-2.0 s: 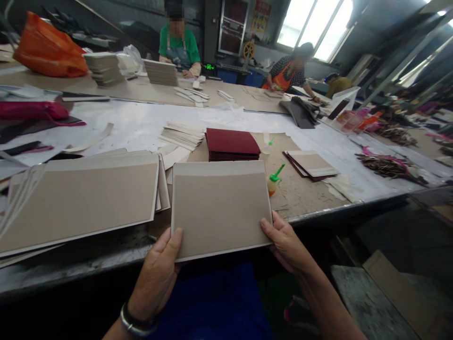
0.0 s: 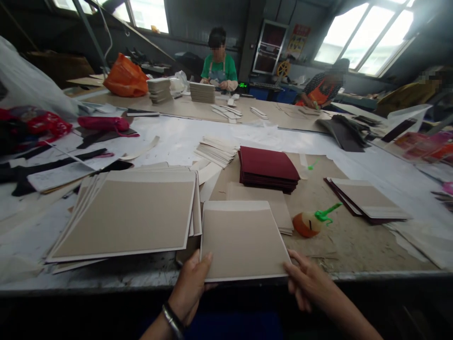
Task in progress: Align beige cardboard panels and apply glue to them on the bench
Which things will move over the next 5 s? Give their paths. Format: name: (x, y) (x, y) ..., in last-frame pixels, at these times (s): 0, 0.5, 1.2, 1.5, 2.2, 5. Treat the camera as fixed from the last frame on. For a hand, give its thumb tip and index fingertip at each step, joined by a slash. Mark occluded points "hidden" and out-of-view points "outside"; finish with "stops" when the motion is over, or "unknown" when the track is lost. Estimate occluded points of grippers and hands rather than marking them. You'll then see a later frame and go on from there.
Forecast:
beige panel with white border: (242, 242) (235, 239) (243, 241) (270, 263) (276, 285) (169, 171)
left hand: (217, 250)/(217, 246) (218, 249)/(215, 244) (215, 251)/(217, 244) (227, 267)/(233, 257) (229, 275)/(232, 260) (239, 238)/(238, 226)
right hand: (282, 260)/(279, 251) (230, 247)/(232, 220) (277, 228)/(285, 212) (305, 249)/(288, 244) (312, 274)/(299, 266) (280, 212)/(279, 201)

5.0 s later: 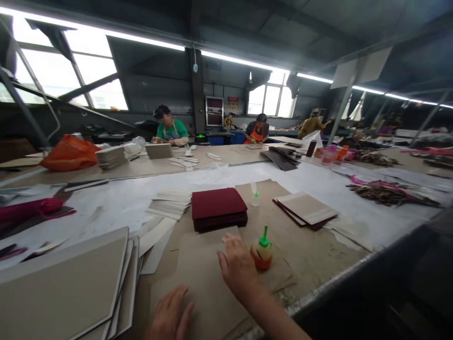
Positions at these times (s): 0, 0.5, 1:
right hand: (221, 254)/(221, 241) (228, 198)/(236, 197) unknown

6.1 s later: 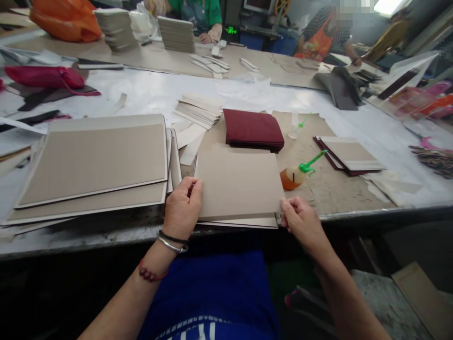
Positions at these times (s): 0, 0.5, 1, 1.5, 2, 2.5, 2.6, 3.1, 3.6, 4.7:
beige cardboard sheet: (239, 186) (239, 190) (234, 190) (232, 190) stops
left hand: (201, 182)/(203, 185) (201, 195)/(198, 184) (189, 217)/(191, 199) (194, 223)/(191, 204) (195, 223)/(194, 208) (194, 224)/(195, 211) (194, 224)/(195, 211) (195, 225)/(197, 212) stops
right hand: (281, 201)/(283, 212) (277, 207)/(279, 220) (274, 206)/(277, 220) (273, 207)/(275, 221) (273, 210)/(275, 223) stops

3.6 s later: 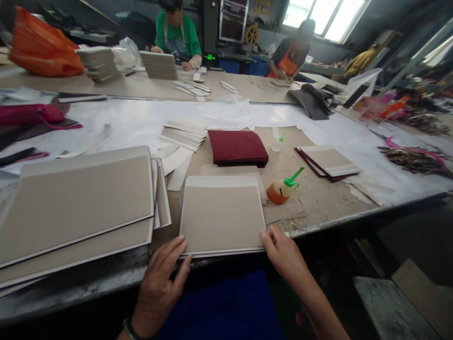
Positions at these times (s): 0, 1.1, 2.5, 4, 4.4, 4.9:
left hand: (187, 259)/(189, 245) (188, 260)/(191, 245) (181, 251)/(192, 237) (193, 250)/(194, 238) (194, 251)/(199, 231) (193, 250)/(201, 232)

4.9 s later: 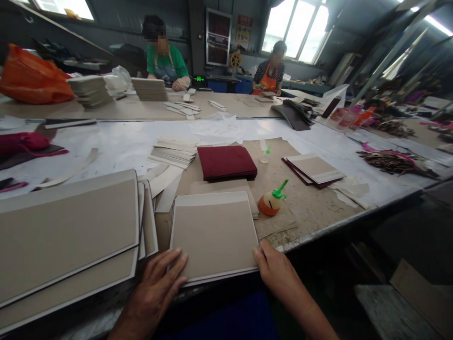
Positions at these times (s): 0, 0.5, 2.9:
right hand: (258, 250)/(259, 260) (256, 251)/(260, 263) (319, 321)/(311, 310)

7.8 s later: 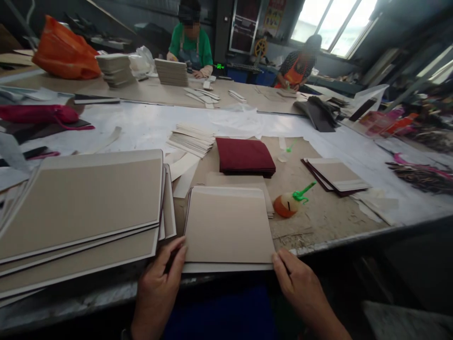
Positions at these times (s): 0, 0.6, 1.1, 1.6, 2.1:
left hand: (186, 252)/(185, 240) (188, 251)/(189, 240) (189, 251)/(190, 242) (189, 256)/(190, 247) (189, 258)/(192, 248)

